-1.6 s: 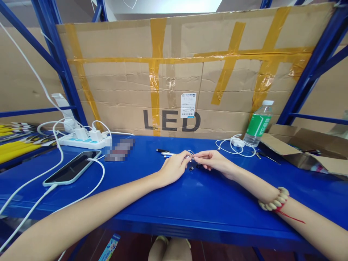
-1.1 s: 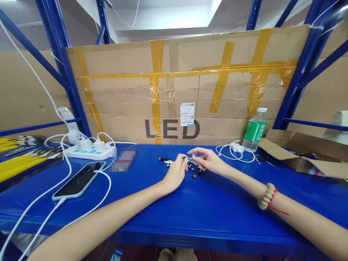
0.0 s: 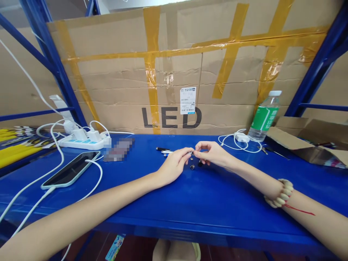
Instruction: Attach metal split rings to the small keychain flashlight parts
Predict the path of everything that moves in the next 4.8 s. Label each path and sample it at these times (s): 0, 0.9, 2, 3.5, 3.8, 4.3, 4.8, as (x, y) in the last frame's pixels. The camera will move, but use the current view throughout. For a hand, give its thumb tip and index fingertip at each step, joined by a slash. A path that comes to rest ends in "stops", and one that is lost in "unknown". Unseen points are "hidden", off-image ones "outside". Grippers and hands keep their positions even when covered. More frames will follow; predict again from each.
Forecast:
small silver keychain flashlight: (190, 154) (190, 158) (190, 157) (188, 155) (191, 157) (191, 163) (187, 158)
metal split ring: (193, 153) (193, 156) (193, 157) (192, 153) (196, 157) (194, 162) (192, 156)
left hand: (190, 154)/(196, 155) (191, 157)/(189, 165) (191, 158)/(193, 161) (192, 155)/(193, 160) (192, 157)/(193, 161) (192, 164)/(193, 166) (190, 158)/(195, 156)
right hand: (191, 154)/(196, 153) (193, 159)/(195, 158) (193, 158)/(195, 159) (191, 153)/(195, 156) (193, 159)/(203, 162) (192, 163)/(198, 170) (189, 154)/(197, 167)

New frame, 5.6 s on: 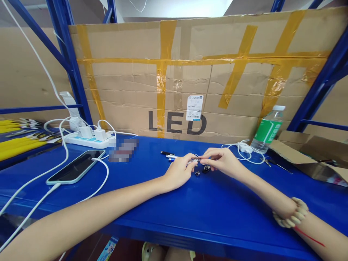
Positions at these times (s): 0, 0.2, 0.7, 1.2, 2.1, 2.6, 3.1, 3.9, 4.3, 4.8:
small silver keychain flashlight: (192, 161) (192, 161) (192, 161) (192, 163) (192, 162) (193, 162) (192, 162) (197, 168) (196, 166) (195, 163)
metal split ring: (198, 159) (197, 160) (198, 160) (198, 161) (197, 160) (198, 160) (197, 160) (201, 168) (200, 165) (198, 162)
right hand: (199, 162)/(199, 162) (199, 161)/(200, 163) (198, 161)/(199, 164) (199, 163)/(200, 165) (198, 163)/(196, 164) (197, 163)/(196, 164) (198, 162)/(197, 164) (200, 170)/(204, 172) (198, 168)/(205, 172) (194, 165)/(201, 170)

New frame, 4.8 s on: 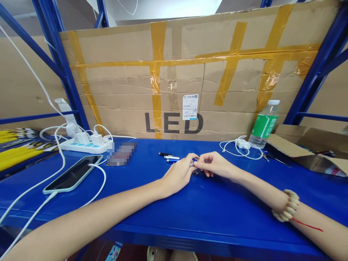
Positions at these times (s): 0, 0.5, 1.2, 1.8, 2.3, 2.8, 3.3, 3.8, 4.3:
small silver keychain flashlight: (192, 163) (191, 163) (191, 161) (188, 159) stops
left hand: (196, 166)/(201, 159) (194, 163)/(198, 166) (192, 163)/(193, 165) (189, 160)/(192, 161) stops
right hand: (192, 165)/(199, 169) (192, 163)/(200, 169) (191, 159)/(199, 166) (190, 160)/(191, 161) stops

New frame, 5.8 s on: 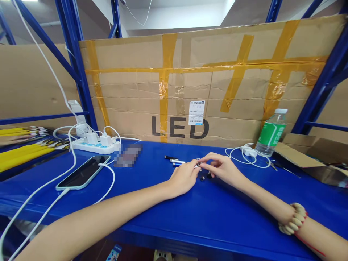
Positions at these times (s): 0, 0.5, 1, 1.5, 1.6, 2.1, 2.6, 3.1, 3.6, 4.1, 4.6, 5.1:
small silver keychain flashlight: (196, 166) (196, 166) (198, 165) (198, 166) (198, 165) (198, 166) (198, 166) (199, 163) (199, 163) (203, 166) (205, 168) (206, 170)
metal split ring: (199, 164) (200, 164) (201, 163) (202, 164) (202, 164) (202, 165) (201, 164) (203, 162) (202, 161) (206, 165) (207, 167) (209, 170)
left hand: (199, 166)/(201, 170) (200, 166)/(201, 171) (201, 166)/(202, 172) (201, 166)/(202, 173) (201, 166)/(202, 174) (201, 166)/(204, 170) (201, 166)/(203, 172) (201, 163)/(203, 171) (202, 165)/(206, 169) (205, 168)/(209, 171) (205, 169)/(207, 174) (206, 172)/(207, 179)
right hand: (202, 165)/(199, 164) (202, 166)/(199, 164) (203, 166)/(199, 164) (203, 166)/(199, 164) (203, 166)/(199, 164) (205, 166)/(199, 166) (204, 167)/(201, 165) (203, 164)/(203, 164) (204, 161)/(203, 163) (204, 166)/(206, 168) (206, 168)/(207, 170) (206, 171)/(213, 175)

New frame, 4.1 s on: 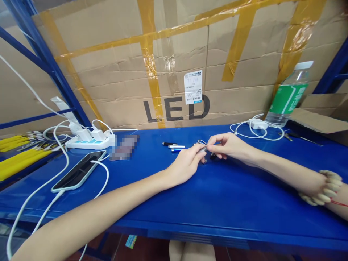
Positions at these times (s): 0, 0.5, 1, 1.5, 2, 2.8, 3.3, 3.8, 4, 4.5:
small silver keychain flashlight: (202, 149) (205, 150) (207, 153) (207, 151) (206, 151) (206, 150) (199, 147) (191, 145) (189, 148) (196, 153)
left hand: (205, 151)/(210, 154) (206, 152)/(209, 156) (207, 154)/(208, 162) (208, 154)/(210, 160) (210, 154)/(213, 156) (207, 153)/(212, 150) (203, 150)/(205, 150) (199, 144)/(200, 147) (198, 145)/(198, 147) (202, 152)/(202, 157)
right hand: (204, 148)/(207, 150) (206, 151)/(209, 152) (207, 153)/(215, 157) (207, 153)/(217, 157) (210, 153)/(217, 155) (209, 152)/(215, 157) (203, 147)/(202, 147) (210, 148)/(211, 149) (207, 148)/(206, 149) (203, 149)/(204, 152)

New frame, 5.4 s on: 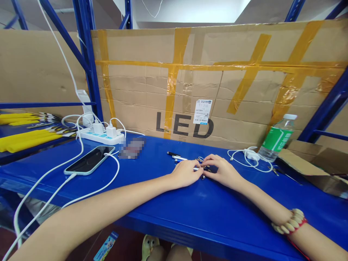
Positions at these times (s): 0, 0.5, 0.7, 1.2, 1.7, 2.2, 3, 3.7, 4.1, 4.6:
small silver keychain flashlight: (196, 169) (197, 170) (197, 162) (189, 156) (189, 158) (190, 158) (191, 159) (192, 158) (192, 159) (193, 161)
left hand: (202, 169)/(202, 171) (202, 170)/(202, 173) (200, 162)/(201, 168) (187, 150)/(191, 157) (189, 152)/(192, 159) (190, 152)/(193, 160) (191, 153)/(194, 160) (191, 153)/(195, 161) (192, 153)/(195, 160) (194, 155)/(197, 164)
right hand: (201, 171)/(199, 169) (202, 170)/(201, 169) (202, 169)/(201, 169) (204, 166)/(200, 160) (199, 172)/(193, 161) (199, 170)/(191, 163) (202, 168)/(196, 164) stops

